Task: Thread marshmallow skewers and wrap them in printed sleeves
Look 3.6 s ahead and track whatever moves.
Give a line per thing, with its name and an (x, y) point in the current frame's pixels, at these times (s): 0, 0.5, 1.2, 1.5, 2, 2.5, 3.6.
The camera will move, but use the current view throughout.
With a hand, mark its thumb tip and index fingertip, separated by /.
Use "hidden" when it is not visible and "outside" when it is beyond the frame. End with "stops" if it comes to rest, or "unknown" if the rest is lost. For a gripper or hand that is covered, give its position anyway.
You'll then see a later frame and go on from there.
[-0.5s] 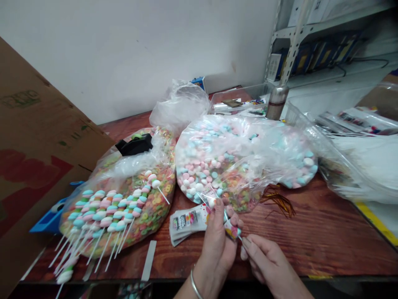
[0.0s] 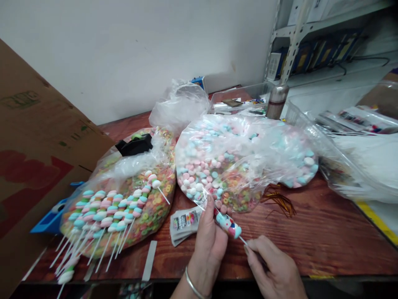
pastel marshmallow skewer: (223, 220) (219, 217) (215, 203) (222, 206) (228, 206) (223, 224) (265, 206)
printed clear sleeve: (218, 215) (217, 215) (215, 203) (222, 206) (228, 206) (223, 224) (266, 205)
left hand: (211, 194)/(214, 197) (202, 192)/(209, 198) (236, 211)/(246, 208) (239, 221)/(245, 211) (244, 230)/(251, 222) (241, 249)/(243, 253) (245, 221)/(251, 211)
right hand: (250, 252)/(247, 259) (246, 250)/(240, 252) (242, 228)/(237, 229) (245, 225)/(241, 235) (247, 231)/(245, 243) (249, 243)/(245, 258) (257, 221)/(256, 235)

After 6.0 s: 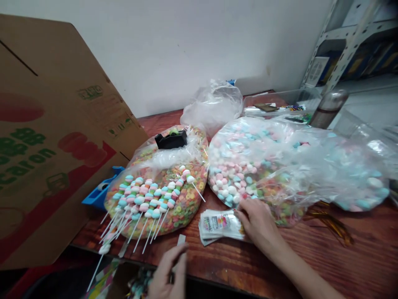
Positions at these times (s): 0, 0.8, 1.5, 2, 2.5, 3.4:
printed clear sleeve: (223, 223) (263, 205) (266, 227) (264, 220) (259, 224) (239, 225)
right hand: (238, 211)/(240, 216) (277, 205)/(280, 192) (280, 232)/(285, 249) (288, 244)/(287, 228) (278, 245)/(267, 235) (255, 251)/(254, 231)

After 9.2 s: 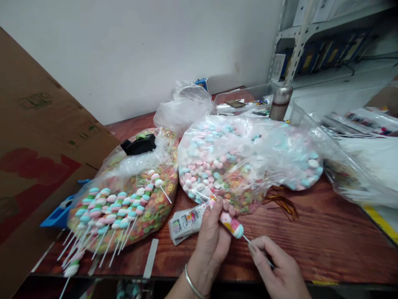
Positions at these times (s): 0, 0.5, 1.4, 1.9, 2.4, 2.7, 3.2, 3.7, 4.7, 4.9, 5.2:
printed clear sleeve: (219, 211) (229, 210) (232, 203) (240, 217) (240, 207) (258, 207) (259, 201) (249, 191) (239, 267) (226, 265) hidden
pastel marshmallow skewer: (226, 218) (229, 210) (232, 203) (240, 217) (240, 207) (257, 208) (258, 202) (248, 194) (239, 267) (226, 262) hidden
gold twist tie: hidden hidden hidden hidden (283, 204) (268, 208) (241, 213) (244, 213) (247, 239) (238, 234) hidden
left hand: (221, 198)/(222, 193) (244, 214)/(249, 216) (247, 222)/(251, 219) (249, 233)/(250, 235) (234, 214)/(236, 212) (236, 216)/(246, 212) (237, 214)/(243, 212) (241, 210)/(241, 202) (248, 250)/(260, 263) (218, 261)/(233, 254) unknown
right hand: (252, 250)/(251, 259) (249, 234)/(244, 233) (251, 228)/(247, 240) (250, 235)/(246, 248) (284, 211)/(284, 219) (261, 217)/(260, 225) (245, 220)/(244, 226) (251, 215)/(249, 225) (251, 238)/(256, 252) (238, 242)/(243, 256) (188, 255)/(185, 252)

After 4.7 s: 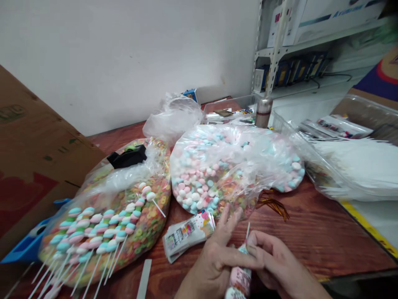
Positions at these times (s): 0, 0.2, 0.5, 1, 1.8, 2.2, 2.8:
printed clear sleeve: (239, 278) (226, 277) hidden hidden hidden hidden hidden
pastel marshmallow skewer: (239, 278) (227, 275) hidden hidden hidden hidden hidden
printed clear sleeve: (189, 232) (189, 232) (189, 232) (188, 236) (204, 228) (203, 232) (191, 235)
gold twist tie: (246, 247) (236, 243) hidden hidden hidden hidden hidden
left hand: (247, 259)/(259, 270) (219, 274)/(233, 265) unknown
right hand: (249, 245)/(255, 259) (237, 251)/(243, 265) (187, 272)/(184, 270) (201, 222)/(200, 223) (219, 228)/(220, 227) (219, 230)/(219, 245) (212, 249)/(205, 236)

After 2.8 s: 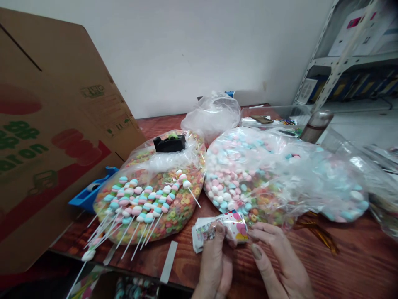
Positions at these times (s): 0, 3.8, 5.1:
printed clear sleeve: (229, 228) (249, 228) (241, 222)
pastel marshmallow skewer: hidden (263, 248) (256, 244)
left hand: (222, 225)/(225, 232) (248, 214)/(256, 222) (239, 208)/(251, 222)
right hand: (256, 250)/(250, 235) (293, 277)/outside (285, 282)/(277, 272)

